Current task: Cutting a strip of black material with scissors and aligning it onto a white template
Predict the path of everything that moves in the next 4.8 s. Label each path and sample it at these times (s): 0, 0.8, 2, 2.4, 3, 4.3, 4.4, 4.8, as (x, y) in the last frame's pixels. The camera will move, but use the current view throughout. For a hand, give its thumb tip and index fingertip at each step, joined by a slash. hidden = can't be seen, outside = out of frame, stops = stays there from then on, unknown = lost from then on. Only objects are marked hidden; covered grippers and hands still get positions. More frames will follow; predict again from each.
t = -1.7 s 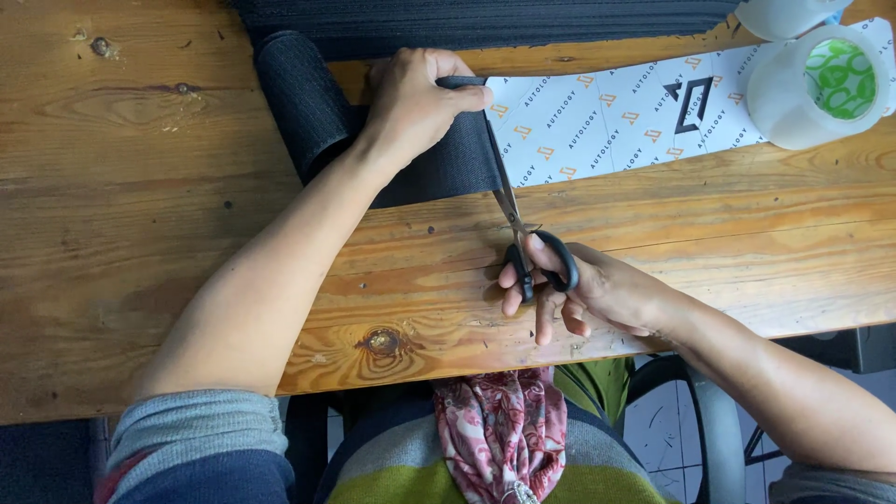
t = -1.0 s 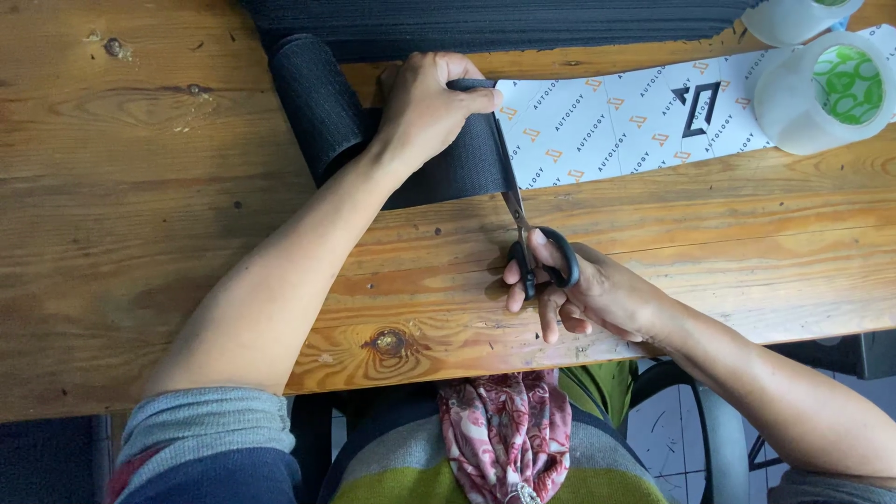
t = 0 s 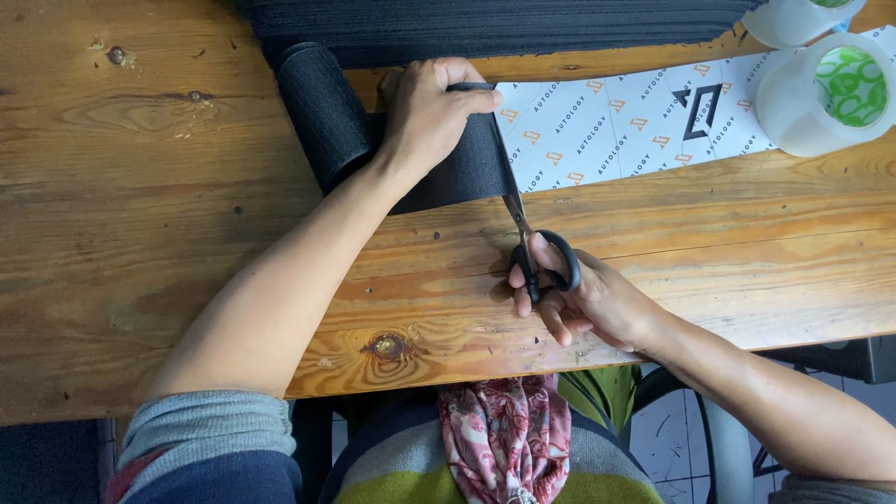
left hand: (501, 93)/(491, 100) (503, 91)/(492, 101) (505, 89)/(496, 102) (505, 90)/(496, 103) (504, 91)/(496, 106) (504, 101)/(485, 111) (503, 104)/(484, 110) (497, 112)/(497, 93)

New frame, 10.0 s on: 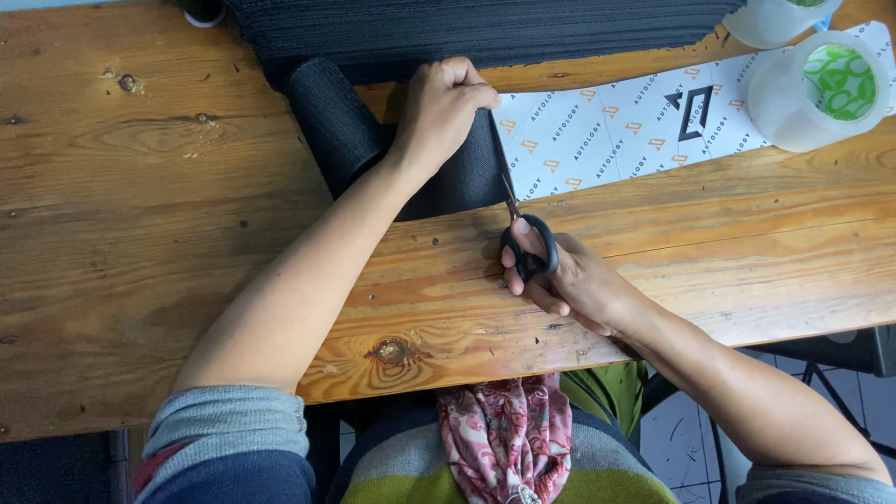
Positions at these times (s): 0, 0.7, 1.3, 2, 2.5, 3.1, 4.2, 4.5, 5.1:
roll of black material: (339, 127) (341, 130) (338, 126) (325, 124) (324, 122) (323, 123) (318, 123) stops
left hand: (496, 99)/(487, 109) (496, 98)/(485, 108) (497, 95)/(491, 102) (484, 95)/(476, 113) (482, 103)/(484, 116) (481, 101)/(481, 115) (480, 103)/(467, 128) (481, 103)/(472, 127) (480, 103)/(460, 131)
right hand: (520, 221)/(508, 266) (519, 215)/(507, 262) (517, 218)/(506, 259) (515, 215)/(507, 259) (509, 215)/(507, 264) (511, 218)/(504, 260) (511, 211)/(497, 253) stops

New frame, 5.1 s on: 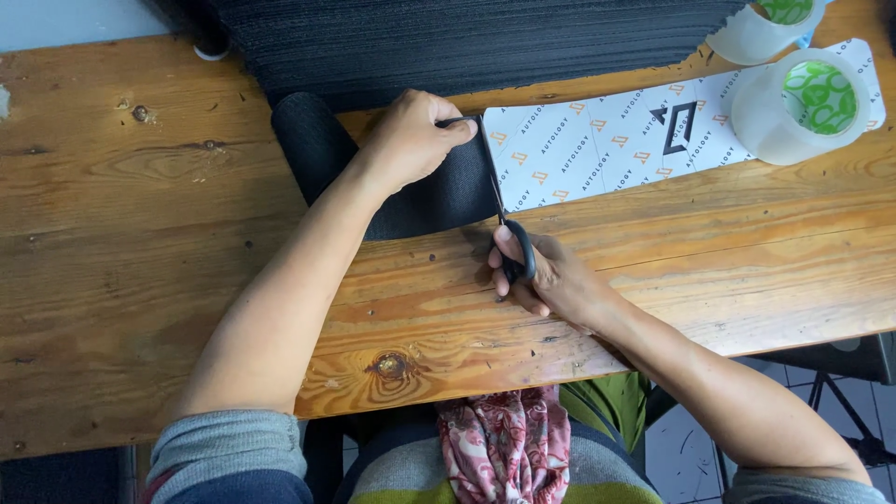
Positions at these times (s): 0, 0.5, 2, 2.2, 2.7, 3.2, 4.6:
left hand: (472, 124)/(454, 151) (473, 127)/(445, 153) (472, 129)/(452, 153) (473, 133)/(441, 152) (464, 137)/(464, 146) stops

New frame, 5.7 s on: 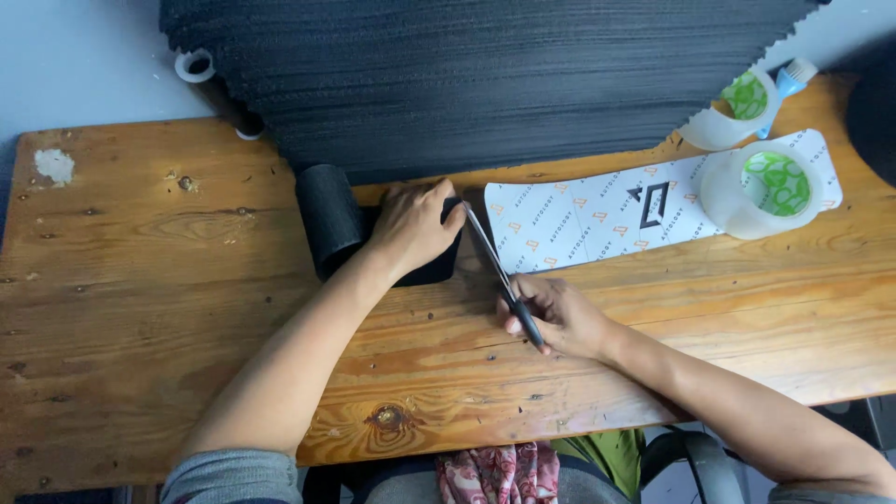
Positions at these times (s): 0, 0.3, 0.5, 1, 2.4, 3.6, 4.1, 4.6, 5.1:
black-handled scissors: (507, 283) (512, 312) (511, 316) (508, 315) (555, 240) (510, 263) (507, 267) (504, 271) (509, 264)
roll of black material: (335, 218) (350, 228) (350, 231) (402, 241) (235, 218) stops
left hand: (464, 210)/(451, 203) (473, 214)/(458, 205) (469, 227)/(461, 211) (404, 277)/(388, 198) (356, 231)/(336, 178) (485, 225)/(477, 243) (477, 225)/(470, 236) (484, 232)/(479, 236) (482, 235)/(473, 244)
right hand: (498, 323)/(514, 320) (502, 348)/(508, 324) (502, 360)/(512, 330) (502, 356)/(514, 329) (555, 256)/(573, 227) (531, 283)/(541, 247) (533, 285)/(539, 247) (531, 288)/(537, 256) (530, 282)/(544, 252)

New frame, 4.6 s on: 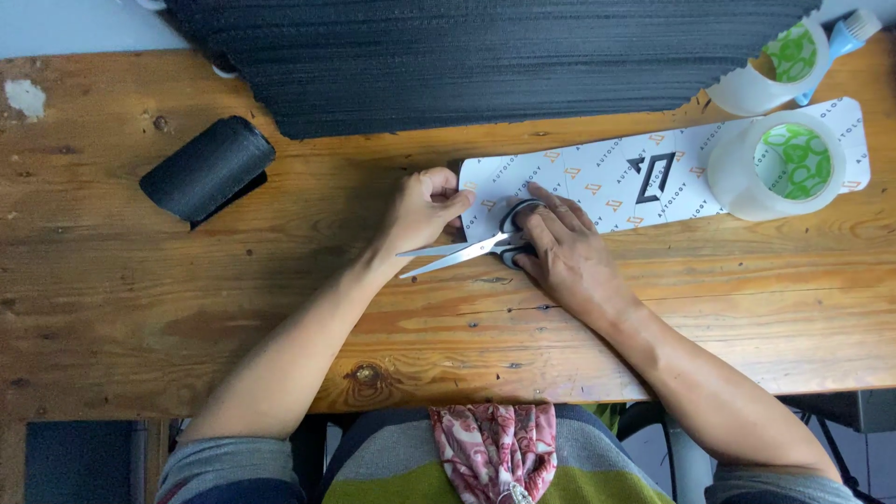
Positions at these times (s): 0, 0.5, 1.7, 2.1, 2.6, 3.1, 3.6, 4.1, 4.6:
black-handled scissors: (489, 245) (495, 238) (496, 198) (500, 208) (629, 138) (646, 139) (601, 144) (586, 142) (586, 142)
white printed template: (657, 178) (657, 189) (571, 218) (557, 229) (534, 227) (529, 222) (523, 228) (520, 230) (513, 230)
clear tape roll with green core: (776, 167) (774, 176) (688, 210) (669, 223) (649, 229) (640, 219) (637, 231) (635, 229) (633, 219)
left hand: (473, 202)/(468, 205) (470, 205)/(459, 214) (389, 223)/(373, 230) (371, 225)/(355, 231) (348, 219)/(340, 224) (340, 218)/(320, 227) (337, 222)/(324, 227) (334, 221)/(329, 221) (327, 226)/(322, 222)
right hand: (515, 264)/(523, 233) (515, 257)/(531, 229) (519, 215)/(520, 190) (531, 218)/(536, 205) (653, 148)/(672, 122) (687, 147)/(686, 139) (661, 149)/(646, 140) (658, 207)/(661, 181) (658, 197)/(662, 174)

